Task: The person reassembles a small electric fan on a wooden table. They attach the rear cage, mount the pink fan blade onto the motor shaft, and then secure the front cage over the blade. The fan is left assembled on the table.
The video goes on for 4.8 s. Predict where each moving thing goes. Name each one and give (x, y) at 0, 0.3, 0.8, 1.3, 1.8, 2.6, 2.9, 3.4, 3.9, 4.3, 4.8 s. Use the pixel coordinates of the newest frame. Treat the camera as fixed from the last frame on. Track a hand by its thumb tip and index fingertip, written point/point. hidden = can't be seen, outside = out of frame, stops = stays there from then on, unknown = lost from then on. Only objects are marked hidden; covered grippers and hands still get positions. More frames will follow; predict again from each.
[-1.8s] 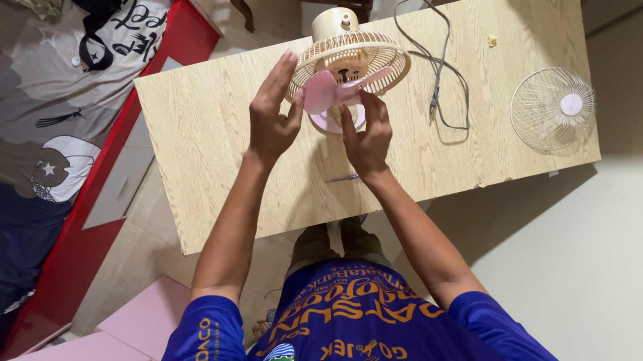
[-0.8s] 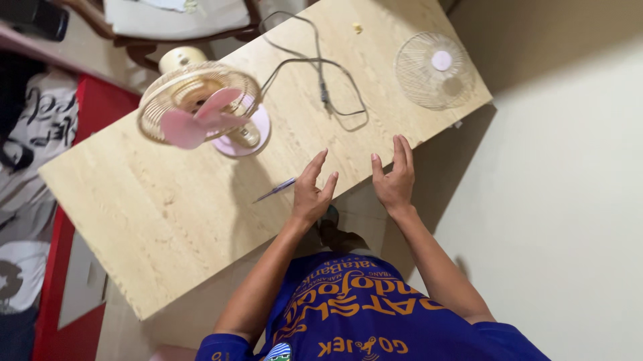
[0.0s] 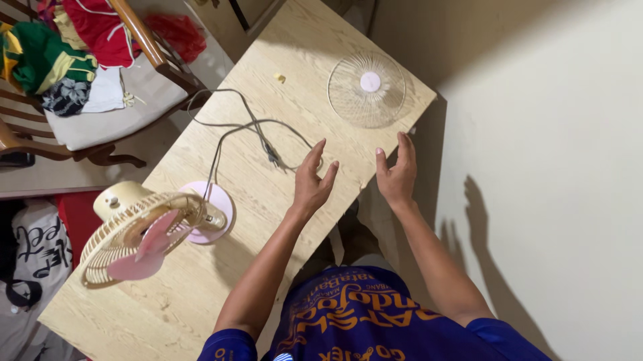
white wire front fan cage: (368, 89) (368, 89) (371, 78) (369, 78) (367, 82) (354, 83) (334, 103) (285, 150) (246, 179) (223, 192) (202, 204)
left hand: (336, 163)/(324, 140) (350, 109)/(333, 92) (356, 66)/(330, 60) (358, 64)/(344, 62) (358, 72)/(338, 66) (343, 93)/(323, 80) (323, 123)/(300, 109) (272, 182)/(247, 172) (235, 220)/(210, 216) (211, 237)/(180, 234) (192, 247)/(126, 261)
right hand: (379, 150)/(400, 133) (394, 102)/(412, 84) (393, 62)/(409, 53) (389, 62)/(404, 56) (386, 66)/(404, 61) (380, 80)/(399, 57) (359, 105)/(376, 77) (307, 156)/(318, 124) (262, 186)/(265, 150) (238, 202)/(238, 164) (222, 217)/(216, 173)

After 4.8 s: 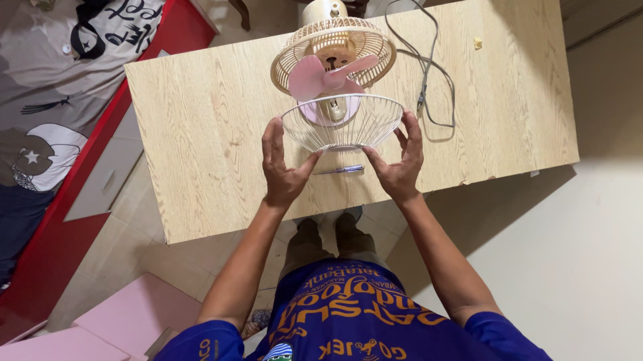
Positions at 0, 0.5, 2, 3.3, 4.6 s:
white wire front fan cage: (343, 122) (337, 120) (331, 99) (328, 82) (308, 62)
cream and pink desk fan body: (333, 58) (333, 58) (333, 58) (327, 67) (313, 87)
pink fan blade: (331, 79) (331, 79) (331, 79) (323, 86) (308, 64)
left hand: (322, 151)/(279, 117) (310, 142)/(273, 109) (308, 126)/(269, 91) (311, 116)/(264, 75) (288, 81)/(247, 61)
right hand: (365, 150)/(409, 113) (358, 137)/(405, 103) (354, 120)/(392, 82) (374, 96)/(389, 66) (363, 76)/(361, 54)

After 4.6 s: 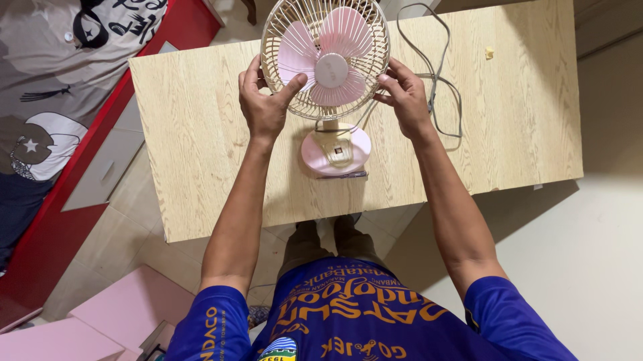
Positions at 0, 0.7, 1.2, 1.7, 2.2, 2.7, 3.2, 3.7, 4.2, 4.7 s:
left hand: (306, 78)/(265, 56) (305, 78)/(267, 57) (307, 82)/(268, 61) (304, 83)/(268, 63) (302, 86)/(269, 61) (302, 113)/(267, 57) (299, 117)/(262, 62) (299, 111)/(270, 77) (295, 117)/(266, 80) (302, 110)/(269, 78)
right hand: (382, 77)/(380, 54) (375, 87)/(380, 61) (374, 89)/(379, 71) (370, 96)/(378, 67) (369, 97)/(379, 67) (364, 103)/(380, 66) (366, 103)/(381, 65) (364, 102)/(379, 66) (361, 104)/(376, 67) (365, 108)/(381, 67)

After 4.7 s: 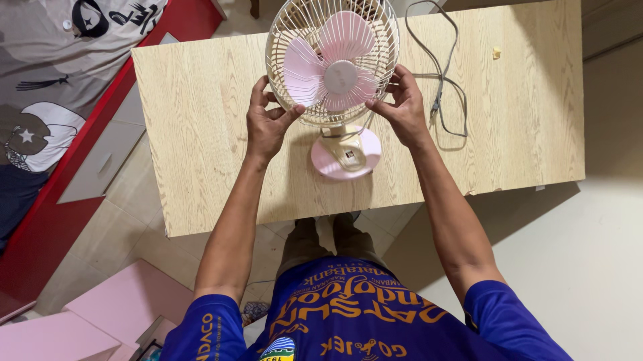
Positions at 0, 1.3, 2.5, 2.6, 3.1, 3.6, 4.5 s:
white wire front fan cage: (335, 64) (344, 86) (340, 97) (337, 97) (329, 97) (331, 96) (323, 47)
cream and pink desk fan body: (337, 88) (337, 70) (338, 83) (335, 83) (328, 82) (329, 80) (321, 51)
pink fan blade: (333, 68) (335, 88) (338, 101) (334, 101) (326, 101) (328, 101) (322, 55)
left hand: (303, 106)/(270, 72) (307, 117)/(272, 82) (314, 122)/(293, 94) (311, 120)/(292, 92) (305, 121)/(274, 87) (308, 122)/(266, 78) (288, 51)/(267, 28)
right hand: (366, 105)/(384, 64) (391, 111)/(394, 78) (385, 106)/(387, 88) (384, 107)/(386, 87) (391, 87)/(387, 71) (394, 75)/(392, 71) (384, 15)/(383, 5)

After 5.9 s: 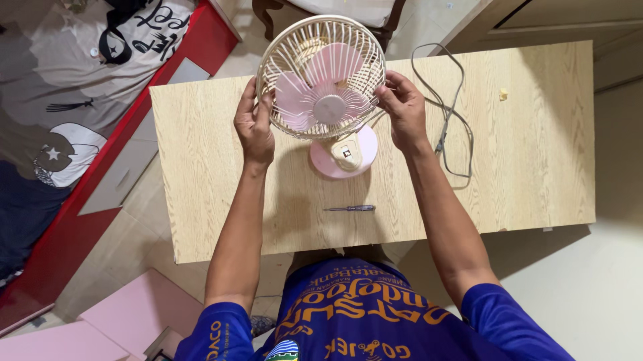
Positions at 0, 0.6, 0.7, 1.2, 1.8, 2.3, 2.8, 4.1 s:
white wire front fan cage: (323, 84) (313, 87) (313, 87) (303, 86) (307, 89) (310, 85) (314, 83) (332, 84)
cream and pink desk fan body: (328, 94) (319, 97) (319, 97) (312, 96) (314, 98) (315, 96) (319, 96) (330, 96)
pink fan blade: (321, 90) (311, 94) (311, 94) (302, 92) (305, 96) (308, 91) (311, 88) (331, 91)
left hand: (264, 96)/(259, 77) (253, 101)/(249, 80) (254, 101)/(250, 81) (283, 113)/(243, 78) (283, 114)/(246, 76) (292, 114)/(250, 74) (280, 109)/(252, 72) (300, 137)/(272, 95)
right hand: (380, 88)/(379, 73) (376, 87)/(371, 78) (375, 87)/(373, 78) (371, 97)/(364, 84) (361, 114)/(364, 94) (371, 108)/(369, 92) (359, 101)/(370, 83) (356, 106)/(381, 60)

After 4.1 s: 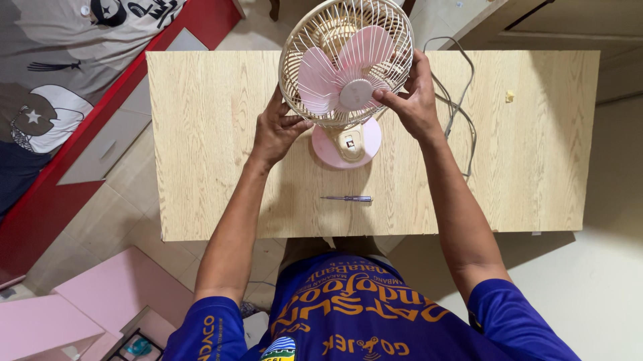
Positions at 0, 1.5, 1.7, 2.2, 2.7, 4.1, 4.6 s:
white wire front fan cage: (349, 68) (359, 74) (358, 71) (355, 72) (348, 82) (357, 116) (357, 116)
cream and pink desk fan body: (346, 80) (353, 83) (353, 80) (350, 81) (345, 83) (353, 96) (353, 96)
pink fan blade: (347, 75) (357, 81) (355, 77) (353, 80) (345, 87) (352, 120) (352, 120)
left hand: (310, 122)/(284, 75) (325, 130)/(309, 70) (324, 126)/(310, 77) (318, 120)/(295, 64) (319, 107)/(285, 58) (304, 150)/(270, 116) (378, 179)/(370, 159)
right hand: (374, 93)/(402, 46) (391, 99)/(411, 50) (389, 95)/(410, 47) (382, 98)/(407, 52) (390, 91)/(408, 58) (418, 127)/(429, 96) (446, 165)/(458, 147)

